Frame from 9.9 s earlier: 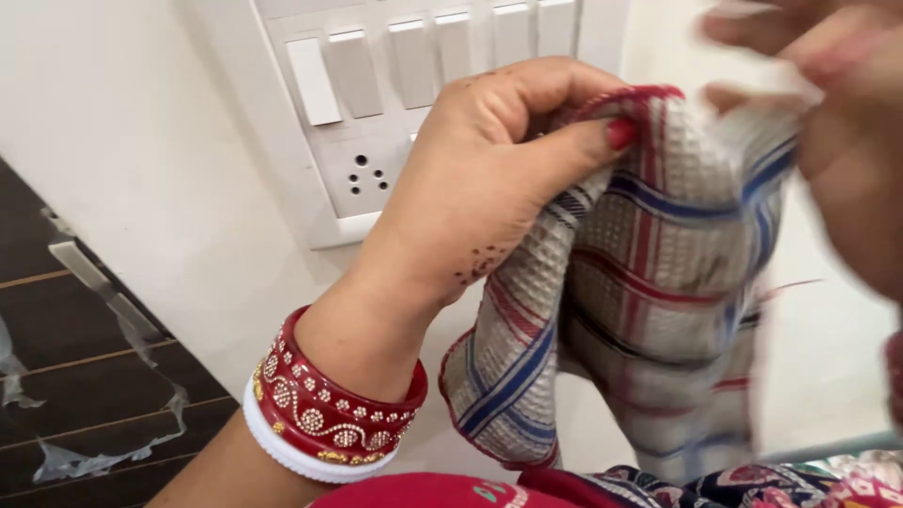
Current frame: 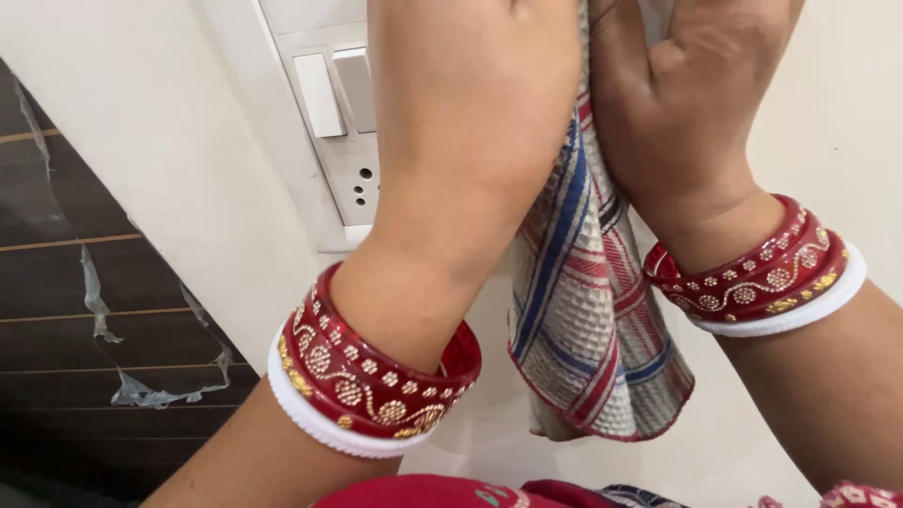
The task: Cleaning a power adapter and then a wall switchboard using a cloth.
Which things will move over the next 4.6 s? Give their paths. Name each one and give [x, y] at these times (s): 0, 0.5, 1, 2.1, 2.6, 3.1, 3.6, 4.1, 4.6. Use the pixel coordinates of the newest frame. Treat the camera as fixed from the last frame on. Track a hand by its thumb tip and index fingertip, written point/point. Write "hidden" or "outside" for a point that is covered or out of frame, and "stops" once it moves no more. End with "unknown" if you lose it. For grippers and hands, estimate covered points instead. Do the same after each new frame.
checkered cloth with red and blue stripes: [586, 282] [551, 272] [536, 270] [536, 273] [584, 266] [427, 281] [503, 264] [528, 275] [646, 226]
left hand: outside/[521, 10] outside [492, 34]/[492, 12] [478, 69]/[488, 68] [434, 240]/[464, 222] [388, 131]/[438, 119] [380, 173]/[429, 128] [514, 97]/[510, 38] unknown

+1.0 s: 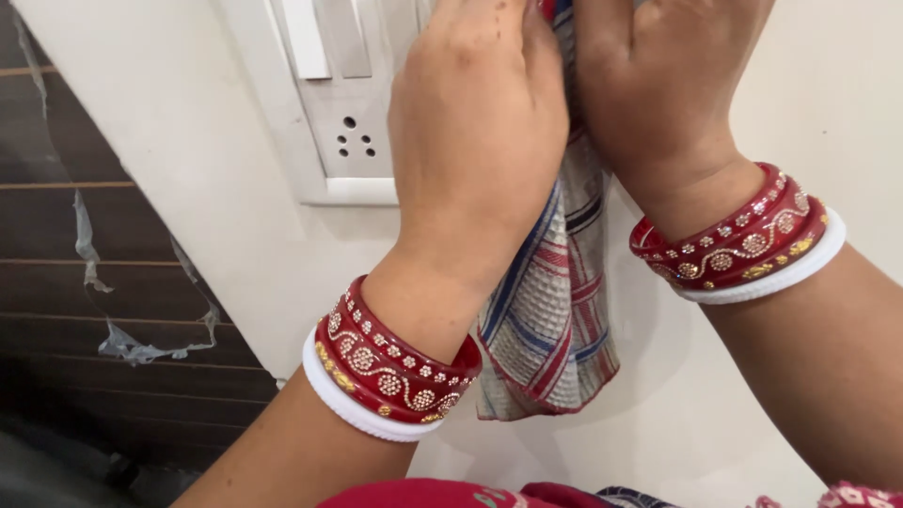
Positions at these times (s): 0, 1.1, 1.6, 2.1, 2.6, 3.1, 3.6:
checkered cloth with red and blue stripes: [553, 268] [559, 269] [609, 267] [443, 268] [524, 258] [550, 272] [673, 232]
left hand: [536, 11]/outside [521, 45]/[532, 45] [452, 226]/[483, 210] [417, 104]/[470, 98] [405, 149]/[460, 106] [559, 77]/[559, 12] unknown
right hand: outside/[606, 3] [660, 53]/[657, 80] unknown

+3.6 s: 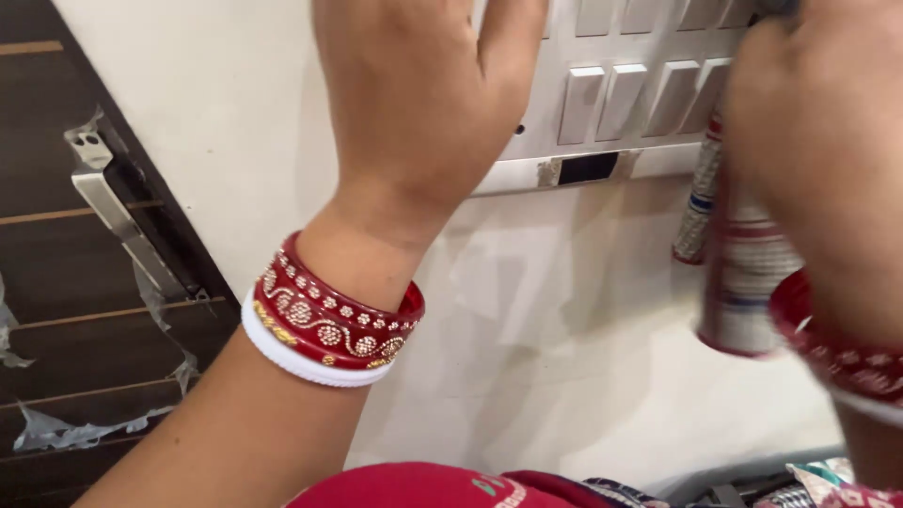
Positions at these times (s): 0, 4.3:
checkered cloth with red and blue stripes: [734, 233] [705, 218]
right hand: [786, 20]/[781, 32] [805, 138]/[836, 127]

